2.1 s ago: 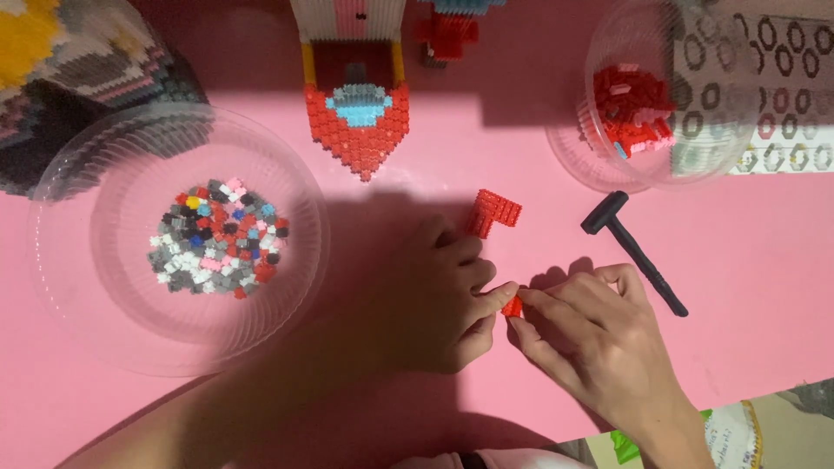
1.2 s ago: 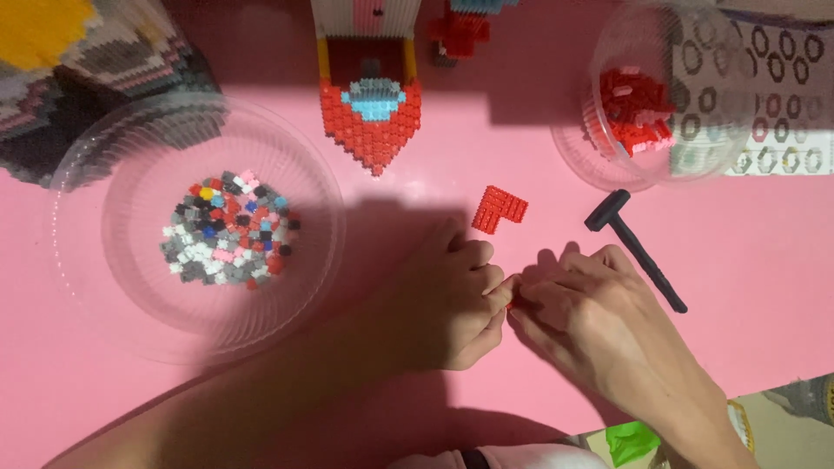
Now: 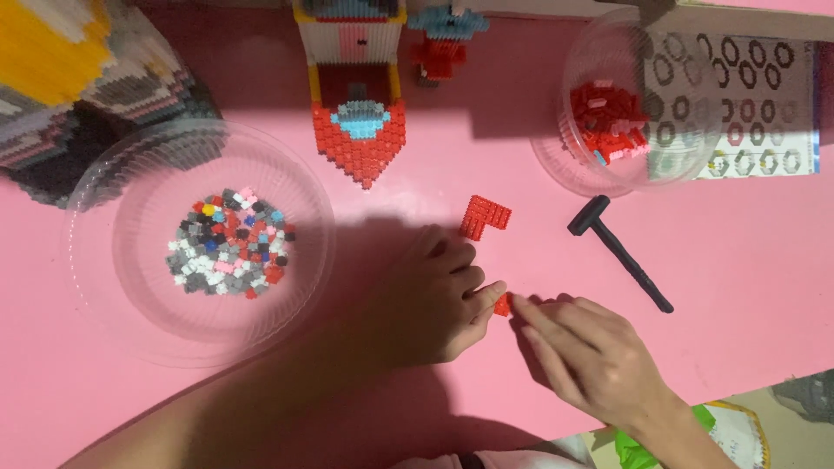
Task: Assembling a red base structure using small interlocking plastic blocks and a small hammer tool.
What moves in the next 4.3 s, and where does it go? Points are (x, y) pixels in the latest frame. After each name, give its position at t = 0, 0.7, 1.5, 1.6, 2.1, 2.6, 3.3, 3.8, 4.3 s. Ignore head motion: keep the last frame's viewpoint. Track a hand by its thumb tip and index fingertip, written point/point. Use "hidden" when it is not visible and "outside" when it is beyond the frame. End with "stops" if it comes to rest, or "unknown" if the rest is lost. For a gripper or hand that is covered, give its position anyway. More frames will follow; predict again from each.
small red block assembly: (502, 305) (499, 304) (492, 282) (490, 283) (490, 282) (496, 296) (497, 292) (482, 276) (485, 290)
narrow red brick: hidden hidden hidden hidden hidden (526, 299) (527, 303) (466, 346) (466, 346)
left hand: (492, 296)/(486, 295) (504, 301)/(488, 287) (501, 282)/(462, 287) (496, 280)/(467, 282) (493, 283)/(472, 274) (496, 297)/(464, 295) (495, 299)/(492, 283) (463, 292)/(470, 275) (482, 308)/(467, 297)
right hand: (532, 333)/(518, 295) (657, 100)/(662, 126) (634, 121)/(604, 88) (627, 118)/(601, 89) (667, 125)/(659, 111) (531, 311)/(519, 291) (536, 322)/(534, 290) (492, 371)/(511, 323) (469, 356)/(479, 340)

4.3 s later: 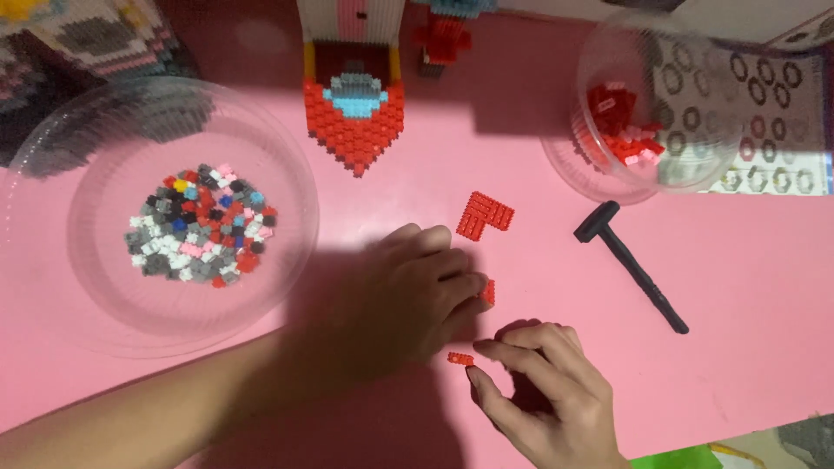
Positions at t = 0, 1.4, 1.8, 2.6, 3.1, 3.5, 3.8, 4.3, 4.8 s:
small red block assembly: (487, 293) (498, 314) stops
narrow red brick: (460, 358) (523, 325) (512, 313) stops
left hand: (484, 313)/(468, 300) (500, 308)/(456, 317) stops
right hand: (467, 369)/(480, 349) (531, 344)/(519, 309) (504, 325)/(503, 294) (503, 324)/(504, 299) (502, 324)/(505, 299) (503, 324)/(505, 299) (502, 324)/(505, 302) (500, 321)/(502, 299) (507, 333)/(510, 294)

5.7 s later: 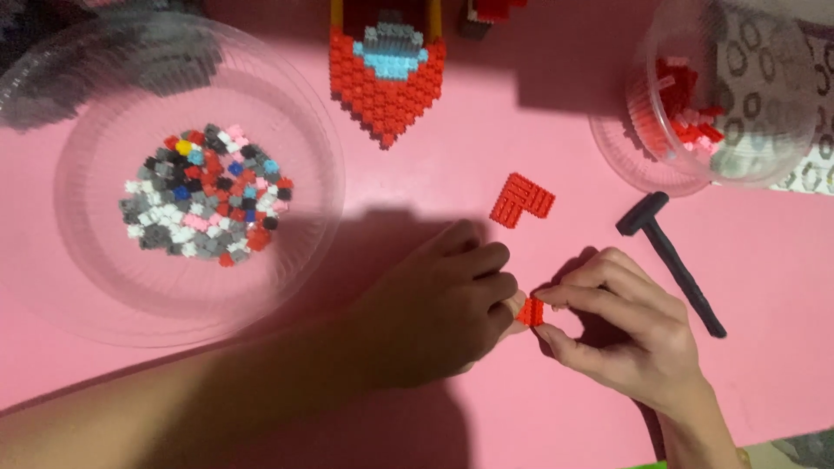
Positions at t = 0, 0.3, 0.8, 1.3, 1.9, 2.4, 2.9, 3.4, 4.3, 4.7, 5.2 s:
small red block assembly: (525, 313) (526, 312) (527, 313) (526, 314) (525, 313) (525, 311) (525, 311) (524, 311) (514, 323) (492, 277) (473, 233)
narrow red brick: (537, 311) (537, 309) (538, 312) (537, 312) (535, 311) (531, 312) (533, 312) (534, 313) (564, 325) (558, 289) (528, 247)
left hand: (521, 311)/(471, 319) (521, 313)/(471, 317) (511, 297)/(465, 322) (516, 307)/(471, 321) (491, 302)/(461, 330) (519, 309)/(465, 331) (491, 293)/(463, 333) (497, 289)/(467, 332) (510, 326)/(509, 328) (516, 294)/(484, 284) (497, 254)/(523, 262)
right hand: (532, 325)/(540, 296) (530, 319)/(541, 294) (531, 322)/(541, 296) (530, 322)/(539, 298) (531, 328)/(537, 302) (519, 333)/(536, 329) (524, 337)/(534, 323) (531, 339)/(529, 301) (545, 331)/(561, 327) (547, 299)/(553, 300) (517, 275)/(526, 228)

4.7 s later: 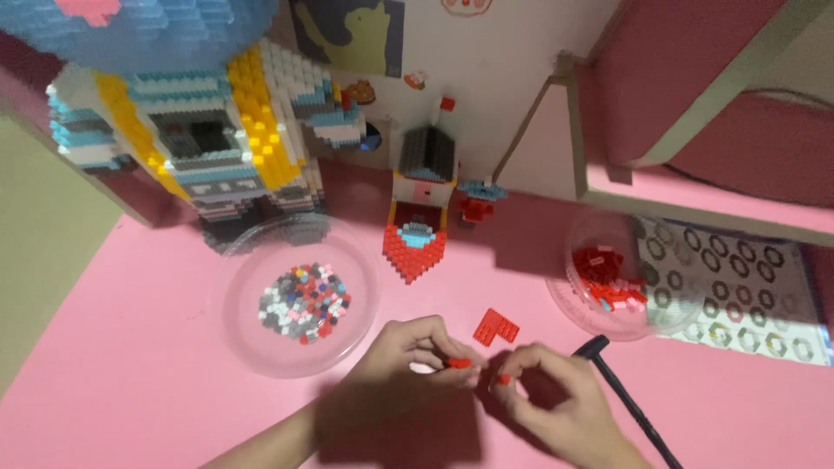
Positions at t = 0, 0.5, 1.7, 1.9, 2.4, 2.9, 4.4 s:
small red block assembly: (459, 362) (447, 331) (467, 368) (468, 370) (471, 380) stops
narrow red brick: (504, 379) (492, 354) (480, 371) (482, 373) (481, 380) stops
left hand: (473, 376)/(453, 366) (459, 344)/(478, 354) (477, 381)/(493, 381) (477, 381)/(490, 392) (467, 372)/(467, 403) (466, 368)/(468, 410) (469, 369)/(473, 418)
right hand: (498, 386)/(501, 387) (485, 373)/(492, 340) (476, 399)/(485, 353) (480, 393)/(484, 363) stops

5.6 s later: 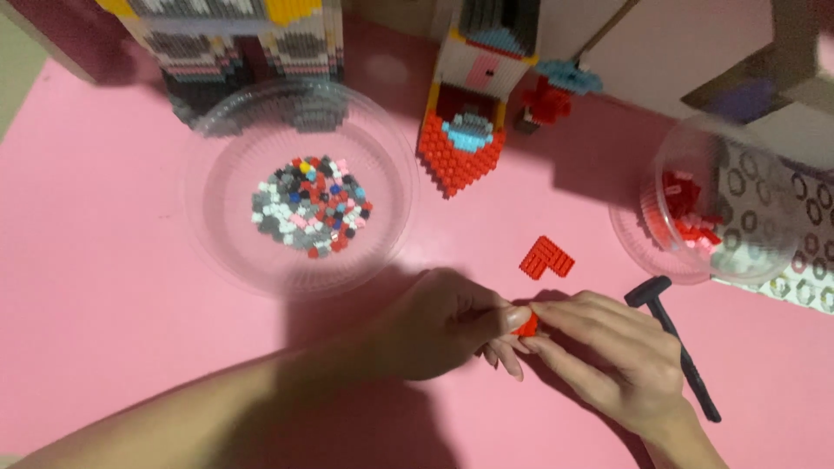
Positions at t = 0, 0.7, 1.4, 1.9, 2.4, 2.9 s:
narrow red brick: (532, 324) (532, 327) (540, 329) (540, 333) (599, 296) (544, 320)
left hand: (520, 317)/(514, 359) (501, 322)/(496, 358) (527, 336)/(528, 362) (533, 337)/(528, 367) (527, 341)/(529, 328) (524, 321)/(527, 312)
right hand: (524, 342)/(533, 309) (533, 342)/(534, 325) (529, 341)/(543, 323) (530, 335)/(540, 315) (595, 301)/(603, 290) (538, 332)/(536, 315)

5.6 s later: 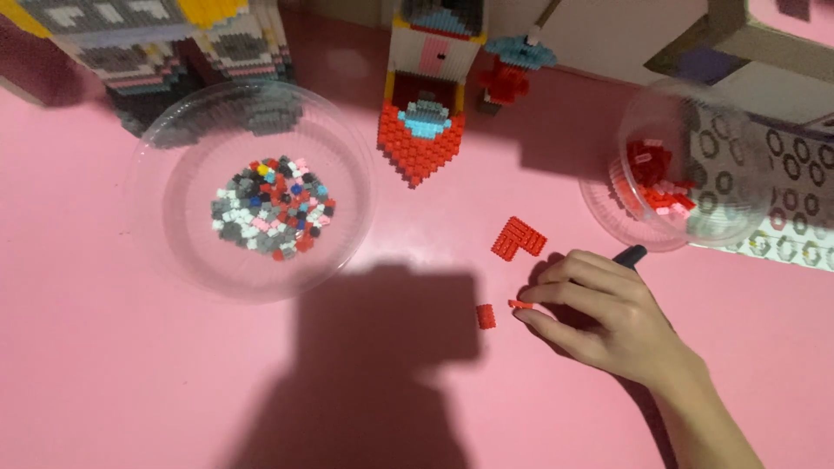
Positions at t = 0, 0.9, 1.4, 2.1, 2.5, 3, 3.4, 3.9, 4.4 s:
small red block assembly: (486, 317) (487, 296) (482, 297) stops
narrow red brick: (520, 305) (510, 285) (513, 289) (517, 291) (514, 297) (514, 297) (511, 296) (492, 297) (490, 295)
left hand: outside (478, 313)/(482, 281) (482, 308)/(474, 283) (477, 311)/(469, 292) (480, 317)/(476, 286) (466, 309)/(471, 290) (474, 307)/(472, 288) (462, 293)/(467, 294) (463, 297)/(469, 291)
right hand: (517, 314)/(521, 296) (513, 291)/(517, 287) (529, 300)/(505, 273) (522, 301)/(525, 294) (518, 322)/(516, 278) (510, 332)/(516, 278) (510, 318)/(513, 283) (497, 316)/(494, 280) (493, 315)/(490, 282)

